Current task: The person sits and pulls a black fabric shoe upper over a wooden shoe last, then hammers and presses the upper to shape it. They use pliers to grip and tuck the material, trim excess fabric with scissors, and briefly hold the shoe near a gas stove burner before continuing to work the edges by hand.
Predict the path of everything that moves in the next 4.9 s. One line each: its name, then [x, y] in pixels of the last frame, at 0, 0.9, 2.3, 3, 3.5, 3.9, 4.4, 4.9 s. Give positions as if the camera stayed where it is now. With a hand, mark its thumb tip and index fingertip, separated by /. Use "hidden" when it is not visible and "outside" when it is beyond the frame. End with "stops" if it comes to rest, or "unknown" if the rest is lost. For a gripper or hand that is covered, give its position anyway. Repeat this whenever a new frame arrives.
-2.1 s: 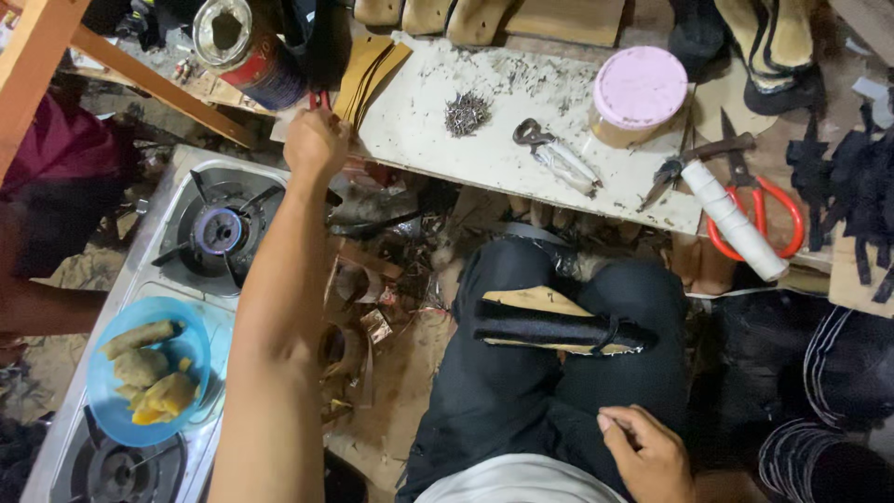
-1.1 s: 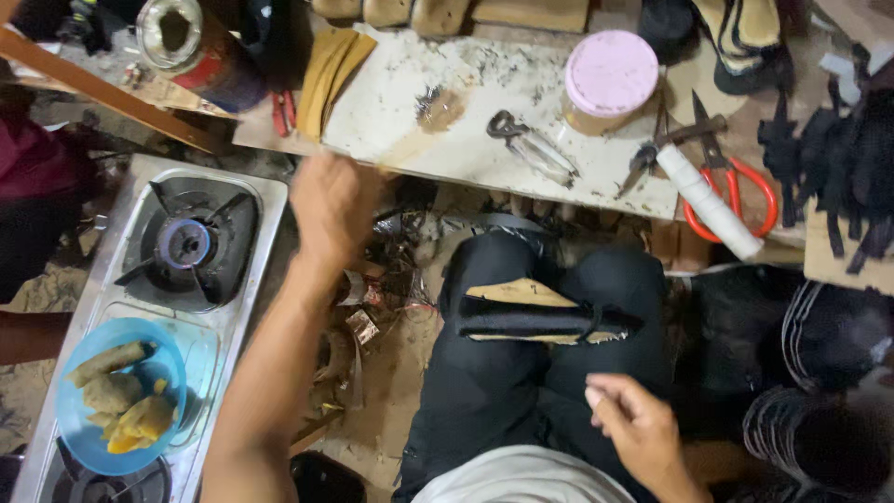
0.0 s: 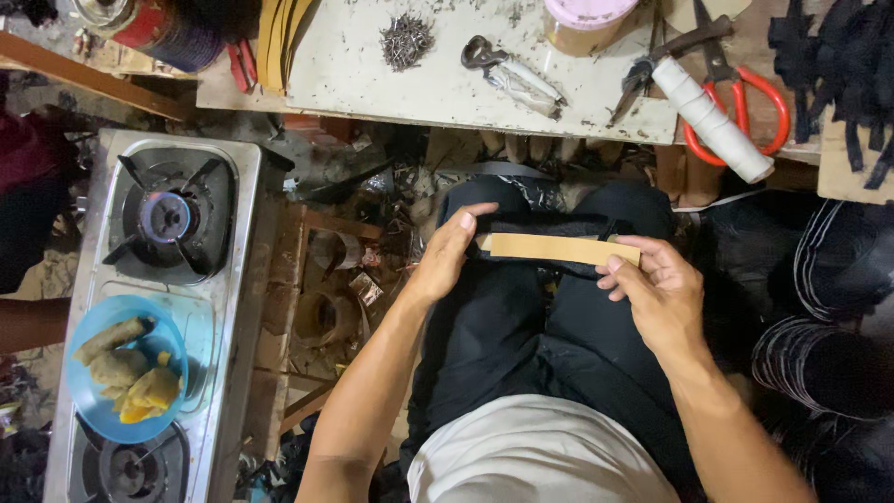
black shoe with bow on a wooden last: [548, 232] [547, 230] [550, 227] [559, 236] [557, 235] [560, 235] [554, 238] [590, 339]
hammer with white wrapped handle: [698, 106] [698, 106] [687, 302] [672, 299] [615, 301] [567, 286] [680, 314] [700, 126]
left hand: [468, 220]/[491, 211] [505, 232]/[498, 204] [511, 226]/[500, 204] [514, 231]/[504, 209] [509, 234]/[501, 210] [463, 210]/[488, 203] [511, 224]/[502, 212] [520, 382]/[543, 333]
right hand: [614, 260]/[617, 242] [610, 241]/[618, 234] [685, 315]/[696, 293] [669, 314]/[683, 299] [609, 317]/[616, 309] [541, 302]/[543, 271] [656, 325]/[666, 323] [721, 171]/[749, 115]

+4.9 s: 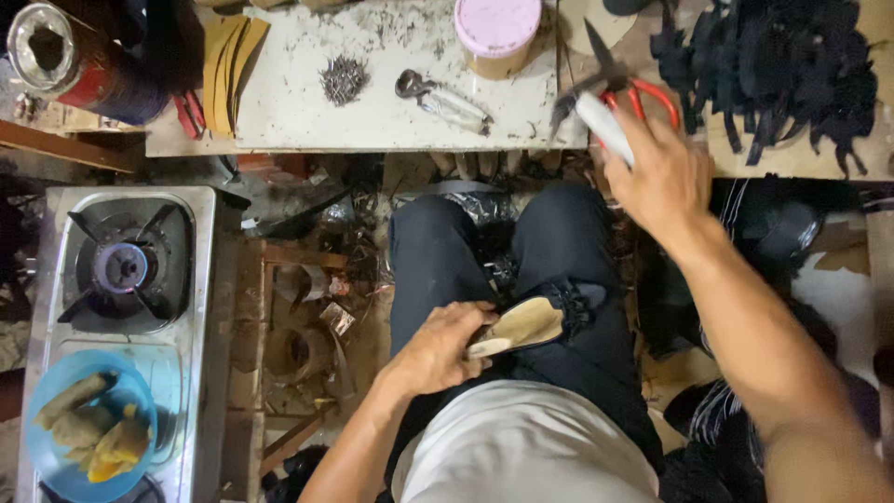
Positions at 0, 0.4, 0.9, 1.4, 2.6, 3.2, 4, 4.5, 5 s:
black shoe with bow on a wooden last: [538, 319] [518, 288] outside outside outside stops
hammer with white wrapped handle: [603, 126] [589, 103] [599, 82] stops
wooden shoe last: hidden outside outside outside outside [484, 212] [69, 157] [89, 259] [69, 199]
left hand: [478, 363]/[491, 315] [487, 334]/[482, 277] outside outside outside [419, 260]/[417, 229] [42, 195]/[28, 198] [55, 276]/[30, 284] [44, 241]/[34, 240]
right hand: [612, 158]/[622, 111] [598, 136]/[610, 101] [543, 251]/[541, 240] [517, 208]/[517, 203] [526, 237]/[523, 233] [464, 219]/[459, 197] [487, 272]/[490, 240] [486, 265]/[486, 236] [490, 275]/[485, 246]

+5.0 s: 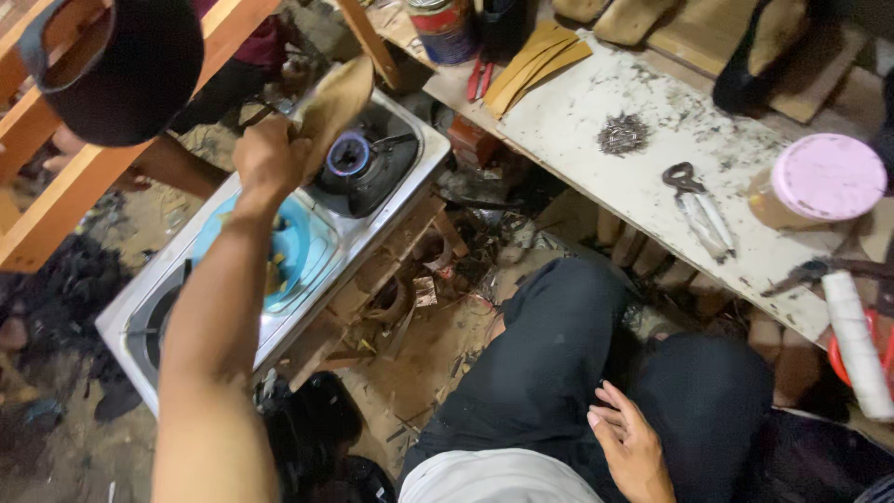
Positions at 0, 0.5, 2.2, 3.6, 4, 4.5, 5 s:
wooden shoe last: [330, 112] [541, 266] [663, 408] [654, 401] [653, 404] [683, 417] [683, 417]
left hand: [306, 142]/[299, 135] [514, 316]/[513, 305] unknown
right hand: [596, 418]/[606, 385] [557, 404]/[596, 361] [700, 496]/[718, 488] outside/[794, 502] outside outside/[673, 481] outside/[688, 465]

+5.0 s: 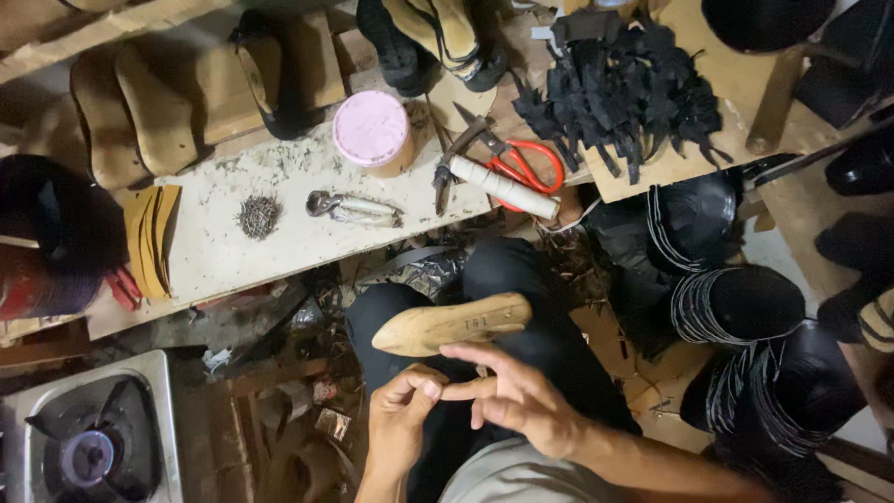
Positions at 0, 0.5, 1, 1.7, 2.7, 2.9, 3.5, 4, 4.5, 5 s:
wooden shoe last: [453, 324] [453, 324] [453, 324] [453, 324] [468, 334] [468, 324] [459, 312] [462, 314] [464, 326] [468, 325]
black fabric shoe upper: hidden hidden outside [244, 487] [410, 354] [410, 341] [396, 322] [406, 327] [413, 340] [413, 339]
left hand: [436, 382]/[442, 389] [438, 372]/[444, 392] outside [408, 452]/[390, 445] [388, 342]/[387, 342] [387, 336]/[387, 335] [380, 328]/[375, 328] [376, 329]/[372, 331] [377, 347]/[373, 351] [380, 350]/[374, 352]
right hand: [493, 405]/[459, 349] [493, 395]/[453, 372] [480, 339]/[462, 322] [428, 440]/[387, 419] [535, 345]/[529, 309] [534, 328]/[528, 297] [519, 316]/[515, 290] [522, 316]/[515, 274] outside outside

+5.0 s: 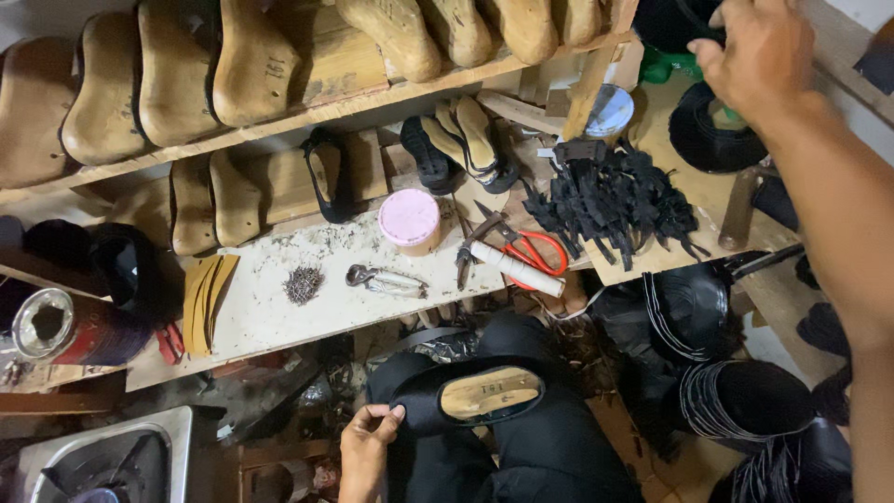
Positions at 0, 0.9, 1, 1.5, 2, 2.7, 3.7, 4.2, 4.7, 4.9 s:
wooden shoe last: [481, 393] [462, 385] [460, 384] [445, 379] stops
black fabric shoe upper: [433, 398] hidden hidden hidden hidden [380, 404] stops
stack of black shoe uppers: [677, 21] [487, 318] [470, 318] [414, 360] [395, 371] [370, 277] [393, 254] outside hidden hidden
black fabric shoe upper: hidden hidden hidden hidden hidden [284, 395] [398, 318] [399, 313] [379, 290] [386, 274]
black fabric shoe upper: hidden hidden hidden hidden hidden [283, 408] [381, 311] [390, 292] [366, 263] [384, 251]
left hand: [400, 412]/[394, 414] [407, 340]/[445, 287] [391, 331]/[443, 297] [342, 387]/[382, 362] [322, 400]/[366, 371] [194, 442]/[241, 433] [380, 342]/[399, 312] [465, 350]/[445, 315] [387, 299]/[381, 288] [392, 315]/[378, 294]
right hand: [706, 50]/[728, 31] [552, 378]/[556, 368] [535, 390]/[533, 379] [476, 429]/[460, 415] [473, 429]/[458, 417] [431, 336]/[421, 328] [492, 342]/[495, 330] [752, 49]/[764, 27] unknown

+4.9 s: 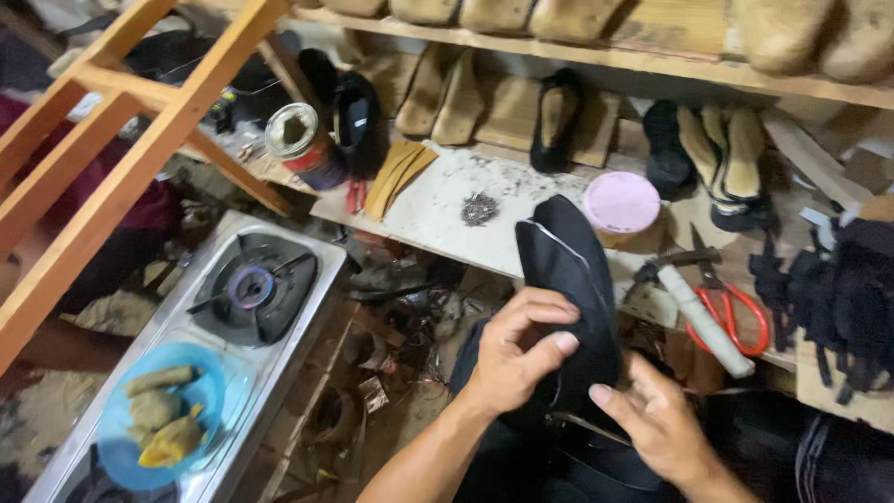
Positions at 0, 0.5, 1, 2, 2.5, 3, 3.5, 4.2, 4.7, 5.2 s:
wooden shoe last: [563, 421] [563, 421] [563, 421] [563, 421] [563, 421] [563, 421] [575, 412] [584, 427] [577, 422] [574, 418]
black fabric shoe upper: [566, 454] [566, 454] [566, 454] [566, 454] [566, 454] [566, 454] [520, 408] [570, 409] [565, 397] [553, 389]
black fabric shoe upper: [566, 286] [524, 286] [21, 105] [6, 121] [50, 137] outside [39, 268] hidden hidden hidden
black fabric shoe upper: [581, 265] [534, 254] [53, 126] [98, 123] [79, 183] [79, 183] [79, 183] hidden hidden hidden
left hand: [568, 344]/[567, 316] [475, 388]/[463, 359] [101, 135]/[67, 92] [151, 137]/[112, 124] outside outside [420, 400]/[417, 368] [493, 377]/[492, 376] [488, 375]/[484, 374] [485, 375]/[481, 372]
right hand: [605, 399]/[608, 341] [545, 370]/[542, 325] [559, 412]/[557, 383] [562, 424]/[560, 396] [564, 425]/[562, 398] [567, 417]/[565, 397] [609, 453]/[617, 413] [650, 491]/[668, 456] [639, 476]/[657, 450] [641, 470]/[651, 443]

